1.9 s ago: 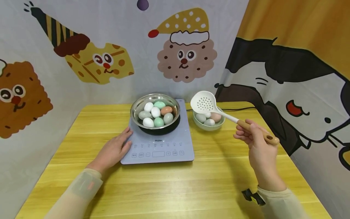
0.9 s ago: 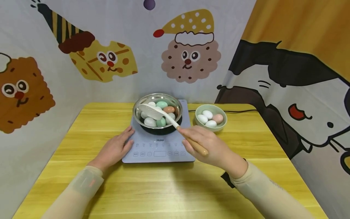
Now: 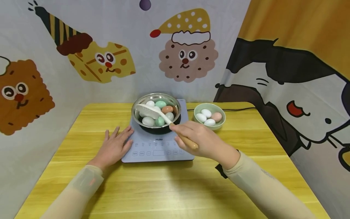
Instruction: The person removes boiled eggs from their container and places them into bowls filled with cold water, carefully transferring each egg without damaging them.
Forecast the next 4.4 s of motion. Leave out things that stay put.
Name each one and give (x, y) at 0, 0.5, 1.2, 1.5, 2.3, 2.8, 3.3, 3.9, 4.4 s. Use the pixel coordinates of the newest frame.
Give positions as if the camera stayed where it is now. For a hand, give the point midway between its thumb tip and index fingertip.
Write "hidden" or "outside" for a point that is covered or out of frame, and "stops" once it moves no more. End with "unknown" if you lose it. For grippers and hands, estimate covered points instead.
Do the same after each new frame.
white slotted spoon with wooden handle: (168, 121) (166, 121) (178, 119) (184, 118) (249, 122) (239, 123) (235, 124) (245, 122) (210, 114)
white egg: (148, 122) (147, 121) (146, 119) (154, 114) (217, 112) (207, 117) (205, 118) (203, 115) (203, 115)
right hand: (173, 135) (172, 134) (194, 115) (205, 114) (267, 122) (256, 125) (249, 132) (262, 126) (228, 121)

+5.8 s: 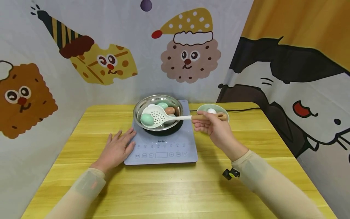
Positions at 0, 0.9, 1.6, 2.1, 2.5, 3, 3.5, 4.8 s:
white slotted spoon with wooden handle: (183, 118) (235, 119) (255, 128) (245, 127) (237, 126) (237, 126) (238, 125) (167, 121)
mint green egg: (147, 119) (195, 105) (218, 112) (210, 113) (207, 113) (202, 115) stops
right hand: (201, 112) (257, 117) (276, 128) (265, 128) (254, 129) (253, 135) (256, 136) (174, 138)

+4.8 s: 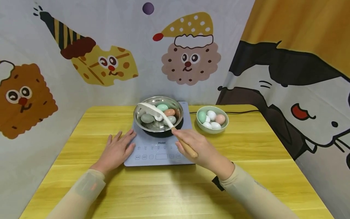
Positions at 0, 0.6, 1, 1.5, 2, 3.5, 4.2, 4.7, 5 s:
white slotted spoon with wooden handle: (168, 122) (171, 126) (180, 124) (182, 123) (198, 121) (251, 128) (253, 123) (236, 118) (198, 113)
grey egg: (147, 118) (148, 123) (146, 122) (147, 116) (163, 110) (216, 115) (213, 118) stops
right hand: (175, 138) (182, 138) (195, 123) (200, 121) (218, 121) (268, 130) (269, 134) (252, 127) (212, 126)

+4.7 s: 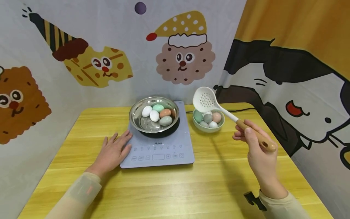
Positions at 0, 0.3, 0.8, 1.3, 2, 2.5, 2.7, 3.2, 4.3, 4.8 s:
white slotted spoon with wooden handle: (230, 117) (192, 113) (184, 116) (179, 120) (180, 113) (177, 117) (178, 117) (212, 118) (243, 113) (239, 111)
grey egg: (166, 120) (166, 120) (166, 120) (154, 127) (148, 126) (141, 122) (143, 118) (175, 111) (209, 106) (203, 110)
right hand: (246, 126) (206, 126) (193, 127) (192, 127) (193, 111) (192, 111) (195, 111) (233, 115) (258, 112) (251, 120)

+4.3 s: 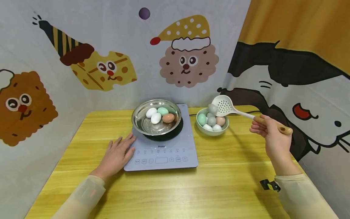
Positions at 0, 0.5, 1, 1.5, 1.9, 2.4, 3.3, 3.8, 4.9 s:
white slotted spoon with wooden handle: (248, 116) (244, 113) (200, 113) (171, 119) (172, 125) (173, 125) (189, 117) (246, 117) (251, 115)
grey egg: (213, 108) (206, 113) stops
white egg: (156, 118) (156, 118) (156, 118) (156, 118) (147, 124) (146, 127) (158, 115) (212, 107) (216, 112)
right hand: (263, 115) (255, 123) (214, 124) (178, 133) (180, 139) (184, 132) (210, 112) (266, 116) (268, 121)

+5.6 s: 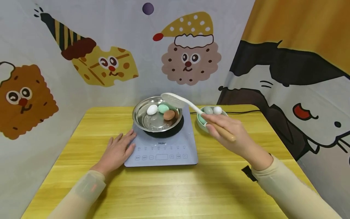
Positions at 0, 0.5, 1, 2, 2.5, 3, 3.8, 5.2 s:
white slotted spoon with wooden handle: (197, 109) (186, 115) (179, 121) (193, 115) (251, 122) (265, 128) (263, 129) (169, 113)
brown egg: (169, 115) (169, 115) (158, 126) (159, 113) (213, 111) (227, 115) (223, 121) (223, 121)
right hand: (208, 121) (192, 126) (189, 127) (214, 111) (274, 120) (286, 128) (285, 133) (173, 125)

